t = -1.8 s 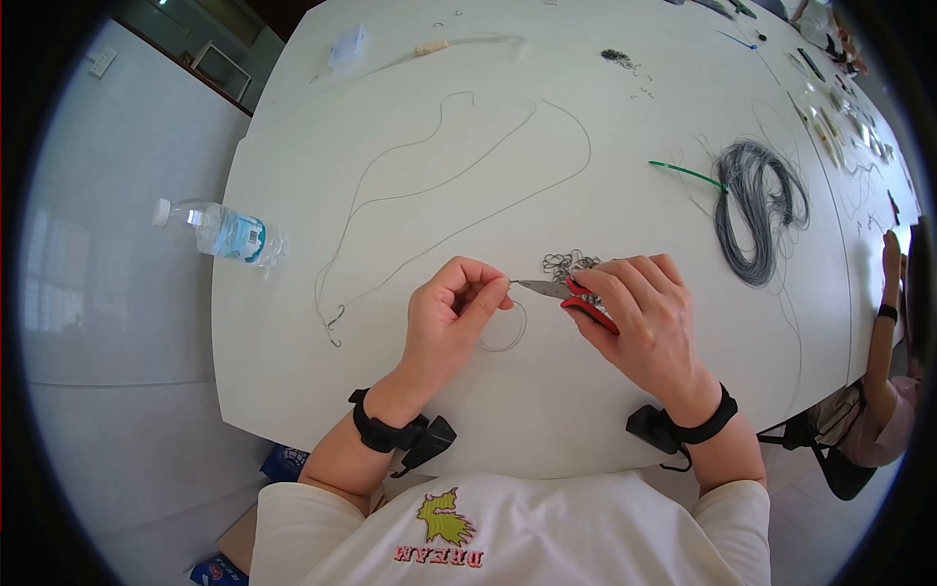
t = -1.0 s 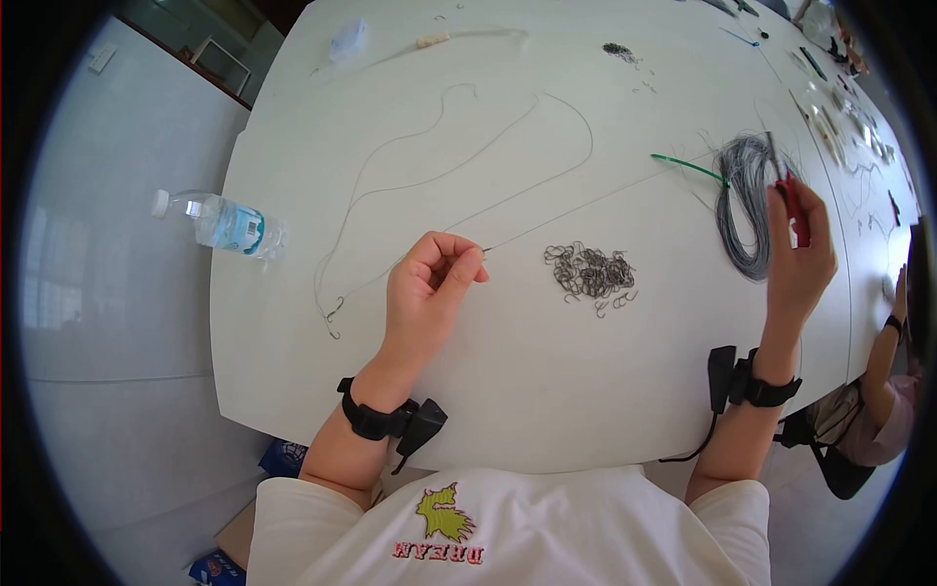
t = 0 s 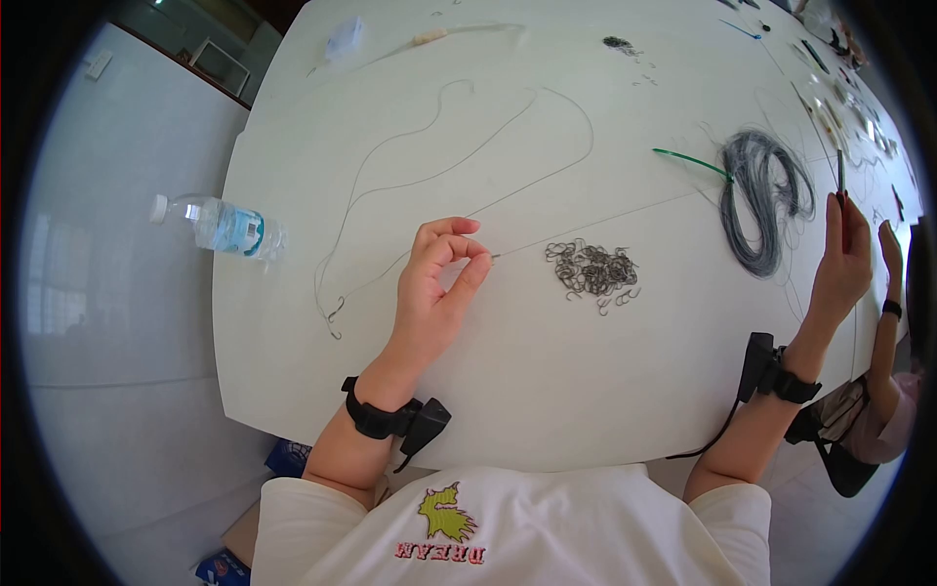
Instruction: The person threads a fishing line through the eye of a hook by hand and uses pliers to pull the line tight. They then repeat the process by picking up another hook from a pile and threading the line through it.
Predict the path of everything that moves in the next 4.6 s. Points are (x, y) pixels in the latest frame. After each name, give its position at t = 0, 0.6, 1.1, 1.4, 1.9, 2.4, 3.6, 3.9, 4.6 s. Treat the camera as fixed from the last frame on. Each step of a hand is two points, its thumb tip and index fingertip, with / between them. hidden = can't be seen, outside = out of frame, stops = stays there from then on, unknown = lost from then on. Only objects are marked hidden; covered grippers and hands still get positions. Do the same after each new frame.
red-handled pliers: (842, 190) (877, 227) (817, 182) (586, 278) (574, 282) (596, 276) (736, 228) stops
metal fishing hook: (495, 256) (484, 249) (503, 263) (511, 275) (513, 277) (505, 268) (541, 312) (542, 307) (541, 317)
thin fishing line strand: (674, 198) (687, 213) (673, 253) (714, 254) (709, 253) (715, 254) (685, 257) stops
left hand: (481, 261)/(481, 259) (471, 253)/(471, 251) (486, 265)/(484, 263) (497, 279)/(493, 276) (501, 282)/(497, 280) (494, 274)/(490, 271) (525, 309)/(522, 306) (521, 309)/(523, 288) (523, 318)/(524, 312)
right hand: (833, 202)/(841, 198) (867, 233)/(868, 233) (803, 205)/(815, 188) (597, 288)/(602, 262) (584, 296)/(587, 268) (609, 288)/(612, 263) (556, 322)/(560, 316) stops

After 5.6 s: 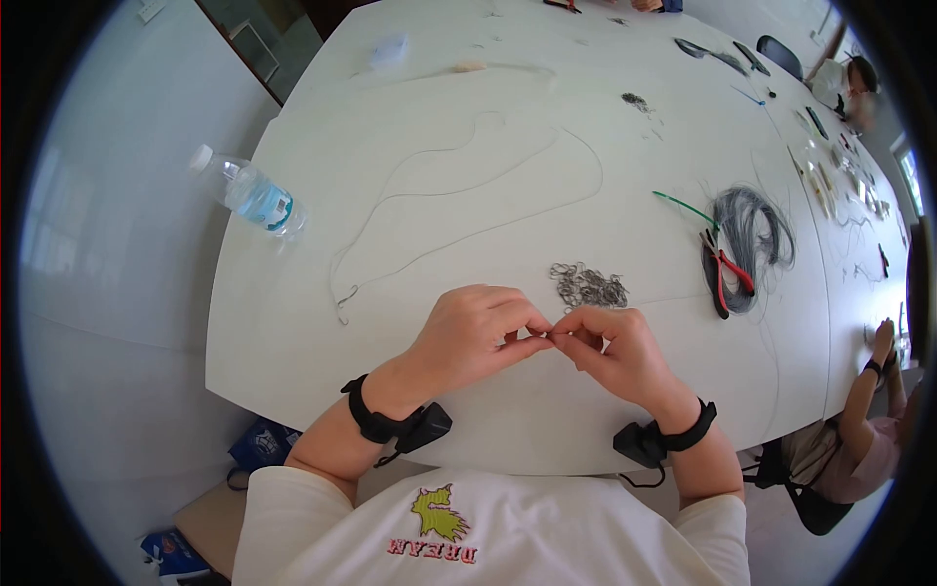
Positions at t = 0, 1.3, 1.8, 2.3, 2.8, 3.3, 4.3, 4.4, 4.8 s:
metal fishing hook: (549, 335) (552, 336) (373, 293) hidden hidden hidden hidden hidden hidden
thin fishing line strand: (676, 299) (671, 300) (508, 297) (496, 176) stops
thin fishing line strand: hidden hidden hidden hidden hidden hidden (582, 341) (575, 341) (547, 367)
left hand: (542, 343)/(538, 334) (534, 342)/(536, 331) (370, 298)/(367, 290) (342, 299)/(339, 286) (400, 253)/(406, 217) (470, 304)/(479, 271) (574, 343)/(580, 342) (566, 331)/(573, 329) (494, 266)/(488, 281)
right hand: (560, 340)/(562, 340) (564, 323)/(551, 315) (689, 304)/(688, 298) (673, 182)/(663, 169) (744, 298)/(745, 289) (702, 303)/(710, 304) (588, 362)/(599, 360) (582, 362)/(593, 359) (608, 337)/(619, 325)

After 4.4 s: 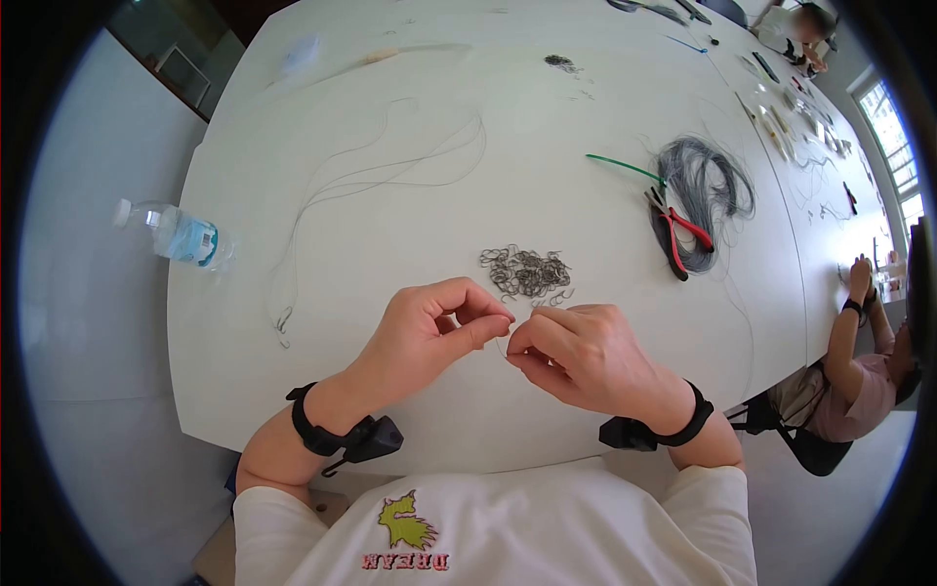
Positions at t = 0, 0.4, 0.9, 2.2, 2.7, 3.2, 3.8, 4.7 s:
thin fishing line strand: (509, 335) (481, 369) (441, 412) (465, 413) (463, 415) (452, 413) stops
metal fishing hook: hidden hidden hidden (537, 305) (502, 329) (508, 312) (507, 305) (500, 302)
left hand: (497, 326)/(506, 322) (385, 283)/(388, 296) (366, 287)/(374, 290) (488, 353)/(465, 366) (486, 349)/(473, 356) (498, 331)/(508, 305) (490, 312)/(492, 303) (488, 310)/(489, 303)
right hand: (521, 357)/(531, 353) (547, 325)/(555, 312) (537, 322)/(534, 304) (518, 329)/(521, 304) (514, 332)/(519, 327) (519, 320)/(528, 315) (523, 311)/(526, 307) (510, 322)/(516, 302)

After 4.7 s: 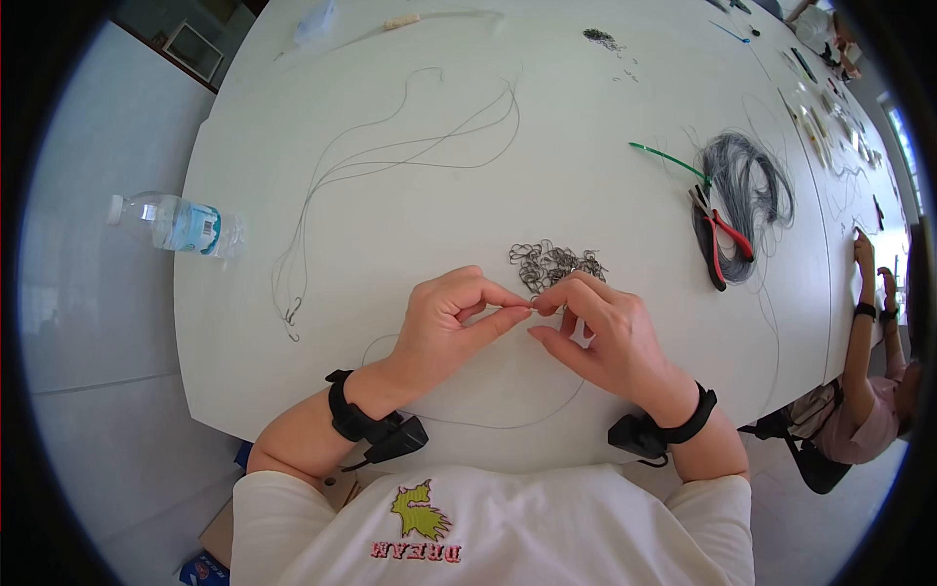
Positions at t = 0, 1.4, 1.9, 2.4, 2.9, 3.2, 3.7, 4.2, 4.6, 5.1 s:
right hand: (541, 330)/(549, 311) (581, 309)/(586, 306) (592, 287)/(597, 287) (555, 317)/(556, 313) (562, 321)/(545, 300) (553, 316)/(558, 314) (556, 312)/(561, 313) (556, 318)/(563, 320) stops

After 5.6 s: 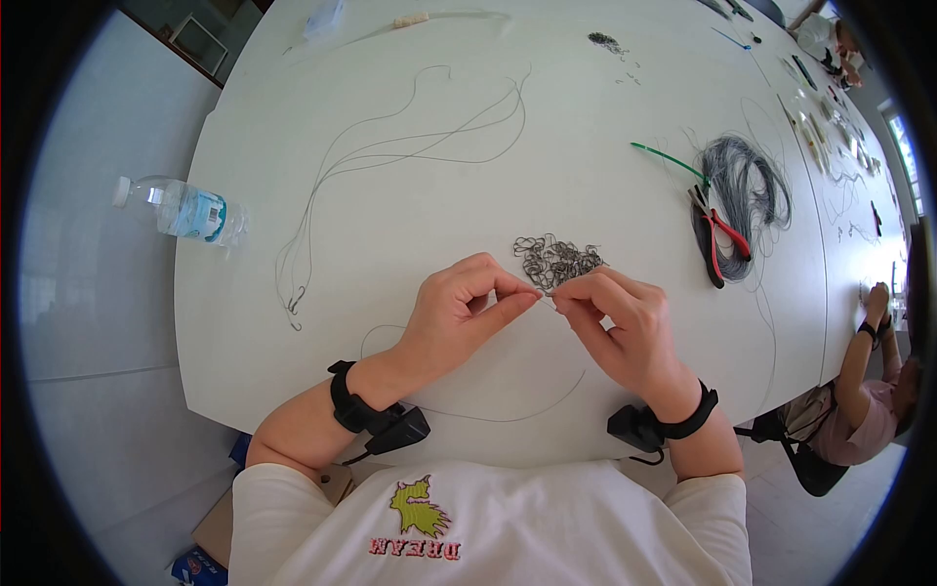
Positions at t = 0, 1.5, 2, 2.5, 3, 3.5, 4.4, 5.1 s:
left hand: (524, 301)/(530, 297) (522, 295)/(530, 294) (522, 301)/(528, 303) (518, 298)/(518, 306) (525, 304)/(521, 317) stops
right hand: (565, 298)/(567, 300) (549, 302)/(555, 300) (548, 305)/(561, 284) (543, 310)/(561, 282) (550, 310)/(561, 308) stops

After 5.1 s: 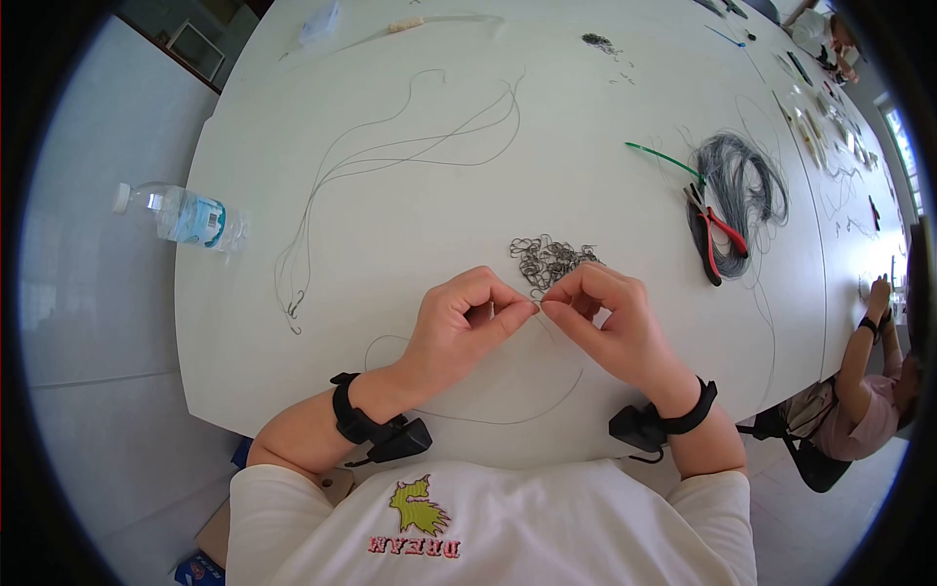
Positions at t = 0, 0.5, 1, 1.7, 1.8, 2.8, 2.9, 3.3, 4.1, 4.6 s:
right hand: (551, 310)/(557, 308) (545, 320)/(551, 318) (548, 315)/(558, 314) (548, 311)/(558, 308) (548, 311)/(558, 309) (547, 314)/(557, 310) (549, 313)/(557, 310) (554, 311)/(556, 308) (588, 386)/(587, 371) (603, 355)/(607, 344)

